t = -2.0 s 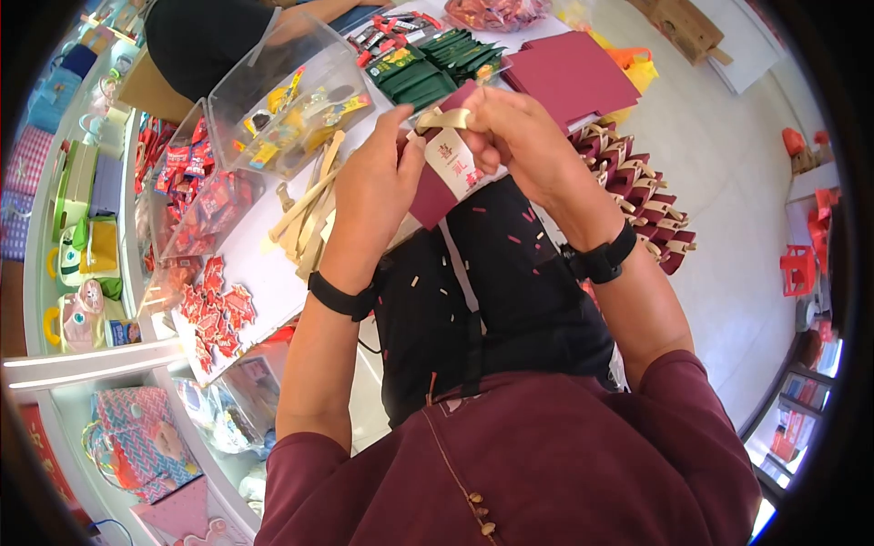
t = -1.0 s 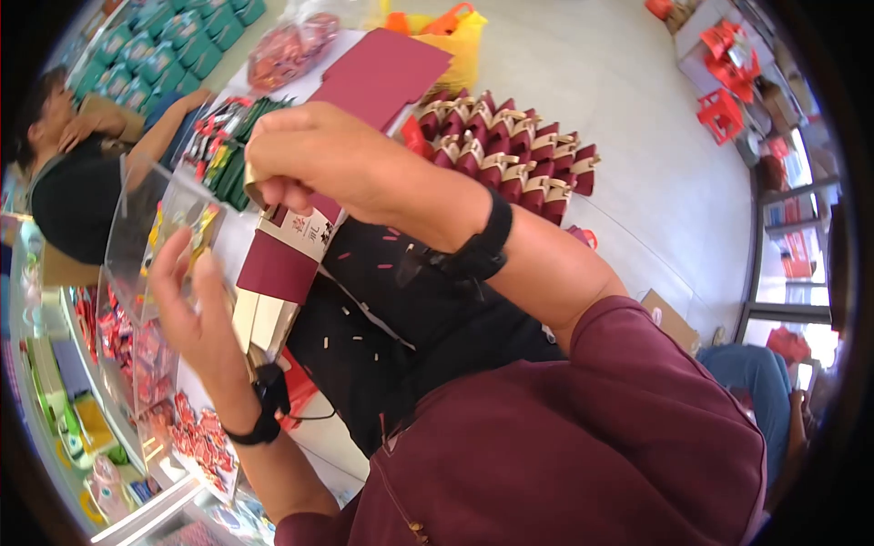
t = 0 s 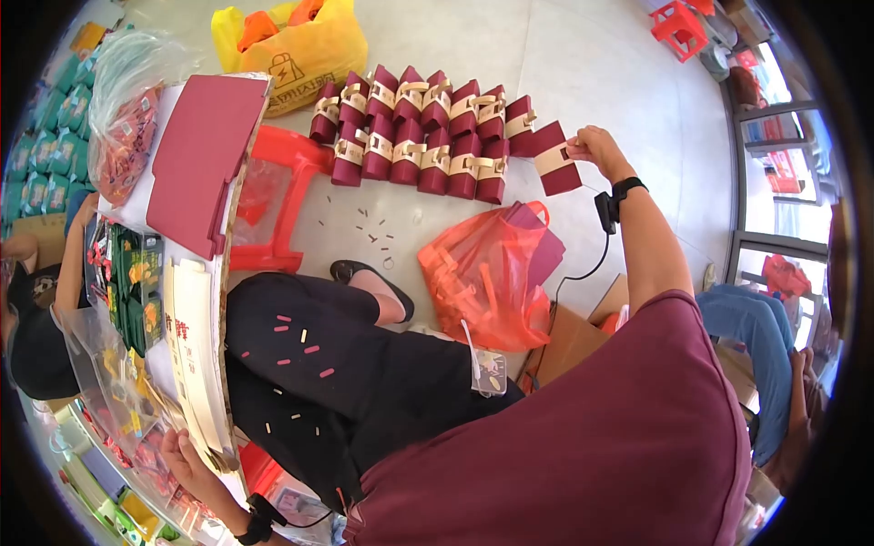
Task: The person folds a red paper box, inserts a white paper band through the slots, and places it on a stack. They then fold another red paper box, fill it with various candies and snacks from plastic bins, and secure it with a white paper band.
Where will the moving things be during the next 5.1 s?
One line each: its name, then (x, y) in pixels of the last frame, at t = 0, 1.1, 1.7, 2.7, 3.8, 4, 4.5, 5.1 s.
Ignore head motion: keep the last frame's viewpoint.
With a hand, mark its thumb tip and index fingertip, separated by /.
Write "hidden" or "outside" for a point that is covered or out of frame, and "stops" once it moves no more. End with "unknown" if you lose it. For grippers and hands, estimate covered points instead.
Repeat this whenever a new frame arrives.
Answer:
maroon gift box with cream band and handle: (554, 158) (542, 137) stops
plain maroon folding paper box: (202, 161) (202, 161) (202, 161) (195, 155) (186, 413) (203, 435) (240, 447) (252, 462)
left hand: (178, 439)/(172, 430) (195, 442)/(192, 436) (197, 454)/(192, 444) (207, 464)/(205, 454) (175, 475)/(164, 449) (194, 487)/(181, 458) (221, 493)/(211, 463) (254, 499)/(185, 493)
right hand: (578, 132)/(573, 138) (525, 207)/(527, 215) (213, 260)/(207, 229) (200, 256)/(206, 233) (184, 474)/(160, 458) (180, 447)/(172, 419) (217, 446)/(231, 434) (256, 483)/(244, 465)

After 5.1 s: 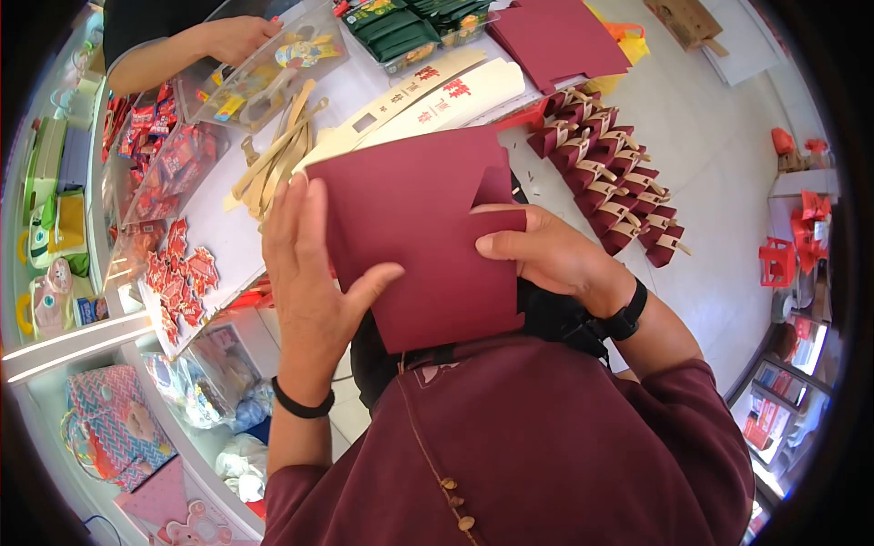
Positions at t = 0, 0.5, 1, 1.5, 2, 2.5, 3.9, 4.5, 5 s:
plain maroon folding paper box: (423, 235) (465, 295) (368, 185) (367, 203) (373, 232) (380, 237) (340, 259) (351, 262) (349, 259)
left hand: (404, 269)/(319, 180) (433, 325)/(414, 236) (283, 222)/(295, 193) (287, 246)/(301, 221) (286, 247)/(308, 219) (293, 242)/(314, 212) (293, 326)/(264, 264) (305, 297)/(276, 263) (300, 285)/(275, 257)
right hand: (481, 244)/(448, 223) (477, 302)/(439, 291) (454, 185)/(445, 133) (437, 181)/(432, 148) (444, 204)/(438, 172) (437, 216)/(434, 171) (373, 299)/(362, 179) (378, 259)/(356, 199) (370, 237)/(355, 204)

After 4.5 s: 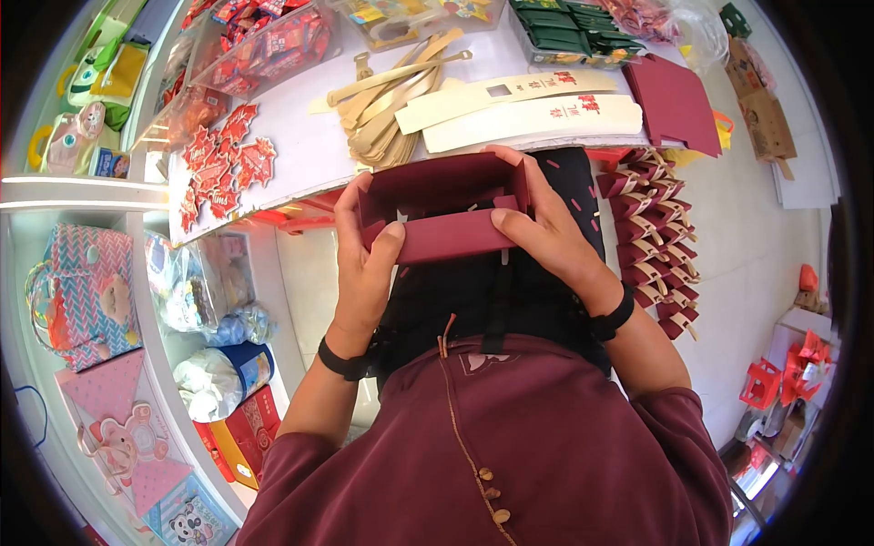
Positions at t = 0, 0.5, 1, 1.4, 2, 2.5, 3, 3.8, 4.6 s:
plain maroon folding paper box: (442, 212) (444, 206) (465, 206) (515, 266) (515, 267) (528, 264) (522, 281) (528, 275) (530, 148)
left hand: (393, 225)/(366, 179) (390, 211)/(369, 173) (360, 177)/(391, 140) (456, 211)/(468, 201) (471, 245)/(469, 213) (485, 228)/(492, 201) (477, 253)/(489, 234) (496, 321)/(498, 216) (437, 153)/(458, 114)
right hand: (498, 216)/(488, 152) (503, 191)/(484, 156) (516, 173)/(499, 153) (569, 221)/(545, 222) (560, 240)/(541, 218) (566, 242)/(544, 214) (565, 259)/(544, 245) (572, 265)/(545, 224) (600, 137)/(546, 129)

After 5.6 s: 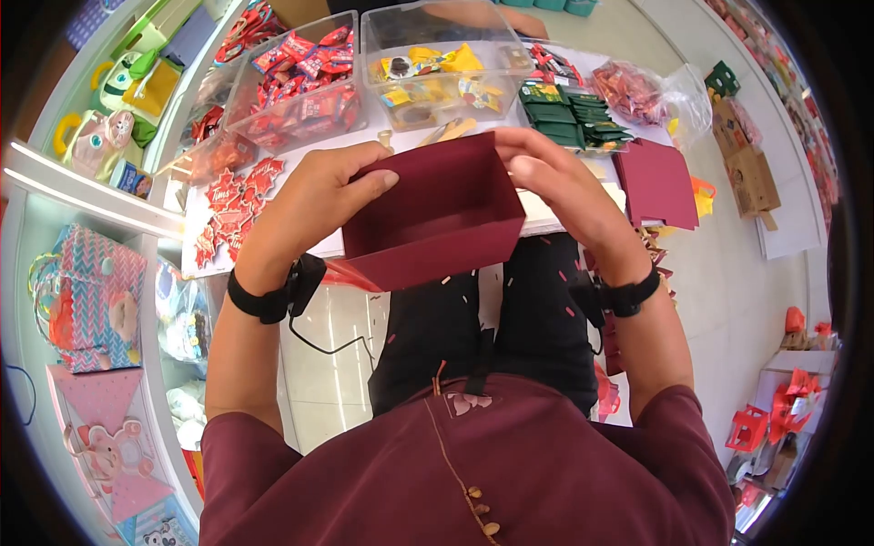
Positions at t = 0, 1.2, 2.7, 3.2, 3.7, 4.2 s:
plain maroon folding paper box: (432, 212) (459, 343) (460, 354) (464, 354) (466, 352) (472, 356)
left hand: (393, 179)/(386, 179) (443, 291)/(442, 296) (443, 294)/(442, 291) (441, 305)/(448, 296) (386, 291)/(381, 278) (456, 334)/(459, 319)
right hand: (516, 155)/(485, 141) (470, 301)/(454, 295) (464, 312)/(470, 311) (463, 303)/(474, 308) (470, 300)/(480, 301) (478, 314)/(477, 311)

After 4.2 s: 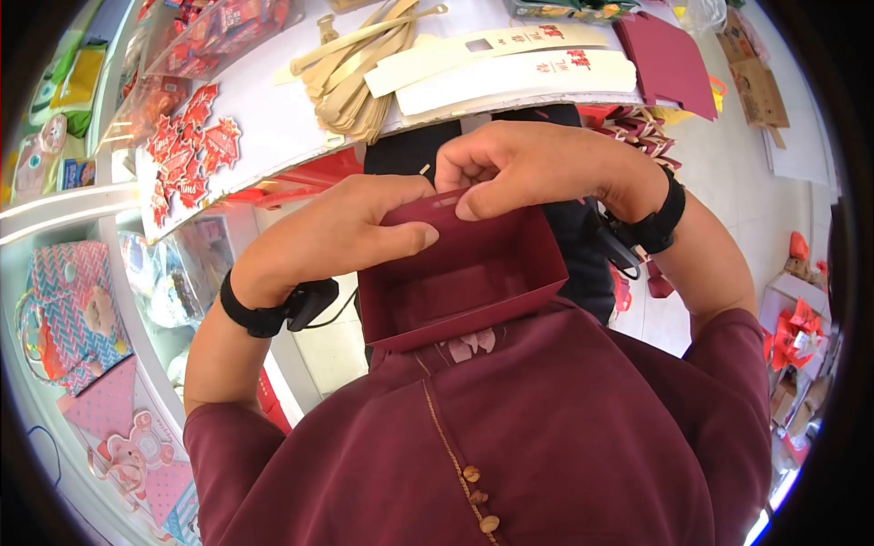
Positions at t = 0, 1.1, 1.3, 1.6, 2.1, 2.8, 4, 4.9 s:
plain maroon folding paper box: (462, 270) (470, 276) (474, 274) (463, 263) (456, 255) (449, 254) (438, 206) (363, 45)
left hand: (435, 242)/(438, 220) (441, 238)/(461, 227) (458, 254)/(459, 245) (299, 236)/(301, 215) (452, 295)/(438, 280) (445, 282)/(447, 287) (427, 291)/(430, 270) (167, 18)/outside
right hand: (462, 211)/(461, 207) (470, 220)/(433, 215) (471, 215)/(458, 219) (477, 206)/(463, 212) (494, 171)/(491, 159) (495, 287)/(490, 272) (575, 146)/(546, 139) outside/(441, 12)

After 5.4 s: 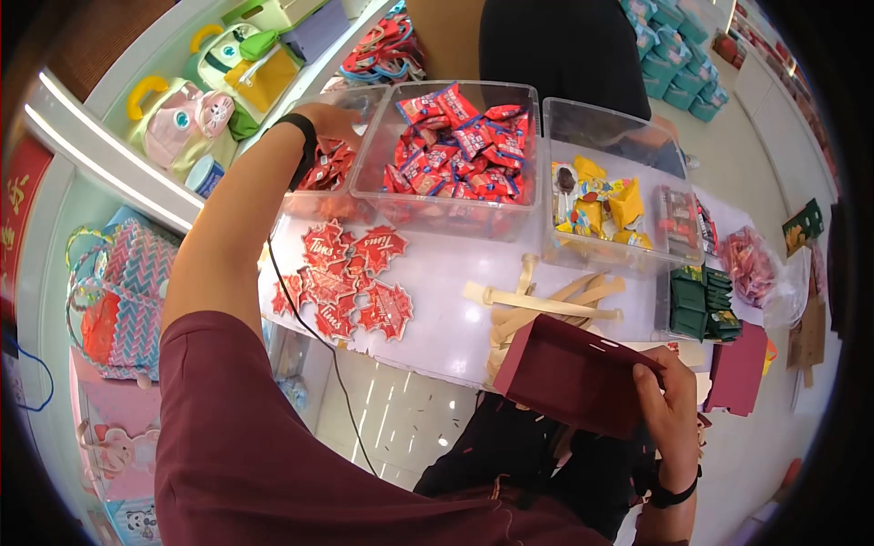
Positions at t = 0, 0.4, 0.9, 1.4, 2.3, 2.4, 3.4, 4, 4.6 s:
pair of red snack packets: hidden hidden (333, 109) (532, 245) (558, 379) (557, 378) (575, 385) (593, 391) (597, 390)
left hand: (356, 152)/(358, 123) (356, 174)/(350, 176) (323, 122)/(318, 125) (540, 238)/(539, 238) (426, 279)/(427, 252) (402, 294)/(406, 263) (554, 399)/(569, 379) (513, 144)/(484, 128) (521, 178)/(510, 150)

